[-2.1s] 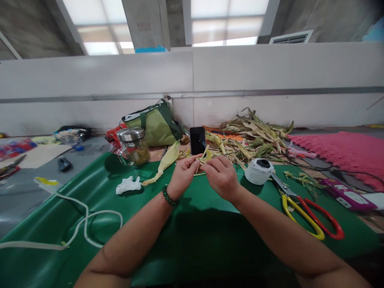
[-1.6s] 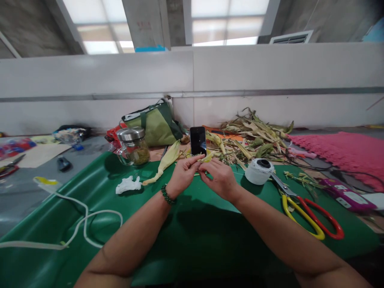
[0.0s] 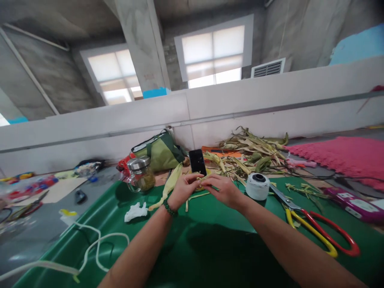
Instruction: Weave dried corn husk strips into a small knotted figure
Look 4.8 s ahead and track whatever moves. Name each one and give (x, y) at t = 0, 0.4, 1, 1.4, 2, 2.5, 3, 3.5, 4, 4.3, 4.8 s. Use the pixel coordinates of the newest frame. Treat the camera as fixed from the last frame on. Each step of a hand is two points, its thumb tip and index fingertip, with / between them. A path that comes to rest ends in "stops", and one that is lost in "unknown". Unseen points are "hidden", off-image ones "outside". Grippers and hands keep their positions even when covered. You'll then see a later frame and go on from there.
small knotted corn husk figure: (199, 182) (206, 182) (203, 182) (203, 182) (203, 182) (203, 183) (203, 184) (216, 200) (210, 193) (211, 194) (209, 189)
left hand: (206, 182)/(206, 178) (211, 187)/(211, 183) (205, 183)/(204, 180) (206, 184)/(200, 182) (207, 185)/(200, 185) (204, 186)/(200, 188) (204, 190)/(202, 192) (218, 205)/(216, 206) (215, 196)/(213, 194) (216, 198)/(216, 195) (215, 195)/(212, 199)
right hand: (203, 184)/(200, 186) (205, 180)/(207, 182) (205, 182)/(204, 181) (204, 180)/(205, 180) (207, 184)/(203, 185) (205, 184)/(207, 183) (203, 185)/(204, 187) (208, 176)/(211, 182) (207, 183)/(216, 191) (207, 187)/(218, 195) (208, 177)/(220, 186)

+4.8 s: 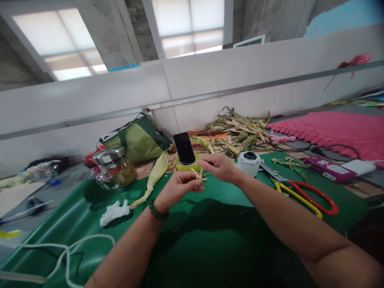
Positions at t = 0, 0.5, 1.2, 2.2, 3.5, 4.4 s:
small knotted corn husk figure: (199, 176) (193, 169) (189, 168) (185, 170) (191, 178) (192, 181)
left hand: (207, 182)/(203, 187) (199, 174)/(196, 177) (194, 168)/(193, 165) (185, 160)/(189, 164) (191, 168)/(192, 176) (203, 184)/(200, 189)
right hand: (197, 162)/(211, 171) (194, 172)/(208, 179) (190, 174)/(199, 182) (185, 179)/(197, 184) (191, 171)/(203, 181) (191, 173)/(204, 183)

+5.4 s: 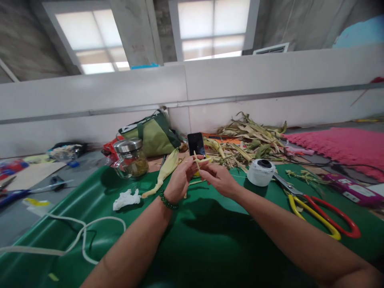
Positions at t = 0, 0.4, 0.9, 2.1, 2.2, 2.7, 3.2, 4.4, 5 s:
small knotted corn husk figure: (200, 162) (200, 165) (199, 163) (201, 163) (202, 163) (201, 170) (199, 169) (202, 169) (202, 174)
left hand: (196, 156)/(202, 158) (205, 162)/(203, 161) (205, 163)/(205, 160) (206, 163)/(203, 163) (205, 163)/(205, 163) (208, 171)/(204, 178) (201, 161)/(203, 170) (203, 162)/(208, 177) (209, 181)/(203, 188)
right hand: (198, 171)/(201, 176) (200, 174)/(207, 188) (205, 166)/(208, 180) (201, 169)/(203, 179) (201, 170)/(203, 179) (201, 175)/(204, 181) (200, 175)/(205, 183) (205, 163)/(214, 178) (202, 171)/(210, 174)

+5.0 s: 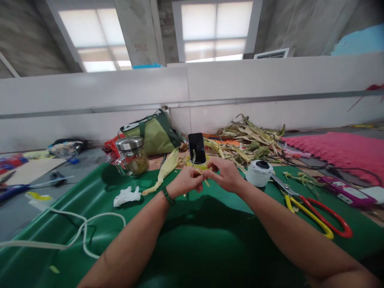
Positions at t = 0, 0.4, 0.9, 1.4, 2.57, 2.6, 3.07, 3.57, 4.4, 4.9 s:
small knotted corn husk figure: (202, 173) (209, 173) (208, 169) (209, 167) (208, 164) (208, 164) (205, 163) (200, 166) (205, 175) (199, 176)
left hand: (208, 180)/(203, 187) (208, 168)/(212, 186) (209, 173)/(209, 179) (210, 174)/(208, 175) (207, 168)/(206, 169) (207, 169)/(206, 170) (199, 165)/(201, 157) (203, 165)/(204, 172) (212, 176)/(211, 182) (204, 173)/(202, 181)
right hand: (202, 170)/(210, 174) (209, 161)/(218, 173) (211, 165)/(209, 170) (206, 174)/(208, 166) (213, 156)/(211, 154) (213, 157)/(210, 155) (211, 158)/(212, 165) (210, 158)/(213, 174) (205, 167)/(213, 180) (205, 164)/(217, 178)

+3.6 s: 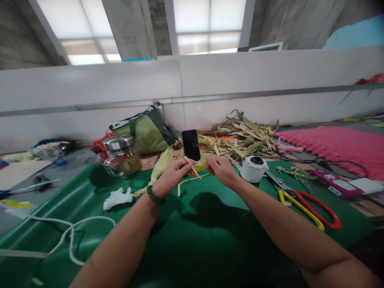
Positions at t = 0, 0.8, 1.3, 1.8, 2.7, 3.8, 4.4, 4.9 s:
small knotted corn husk figure: (193, 165) (199, 174) (193, 176) (193, 162) (201, 164) (200, 167) (199, 171) (200, 171)
left hand: (196, 164)/(198, 171) (206, 174)/(205, 181) (198, 171)/(196, 180) (198, 160)/(198, 159) (203, 165)/(202, 172) (204, 169)/(204, 172) (203, 172)/(201, 175) (205, 171)/(204, 176)
right hand: (203, 157)/(208, 173) (198, 166)/(207, 178) (198, 163)/(211, 176) (191, 169)/(192, 177) (202, 156)/(202, 165) (199, 163)/(202, 168) (195, 157)/(195, 162) (199, 157)/(200, 163)

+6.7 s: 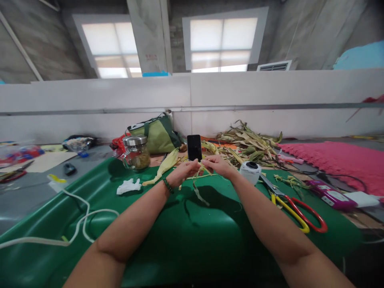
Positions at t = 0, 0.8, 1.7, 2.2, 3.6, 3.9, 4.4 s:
small knotted corn husk figure: (200, 167) (183, 155) (203, 176) (203, 182) (206, 178) stops
long thin corn husk strip: (201, 176) (201, 176) (201, 176) (194, 174) (202, 147) (202, 147) (205, 147)
right hand: (201, 161)/(208, 169) (205, 154)/(208, 162) (206, 165)/(207, 167) (200, 184)/(199, 184) (199, 158)/(202, 163) stops

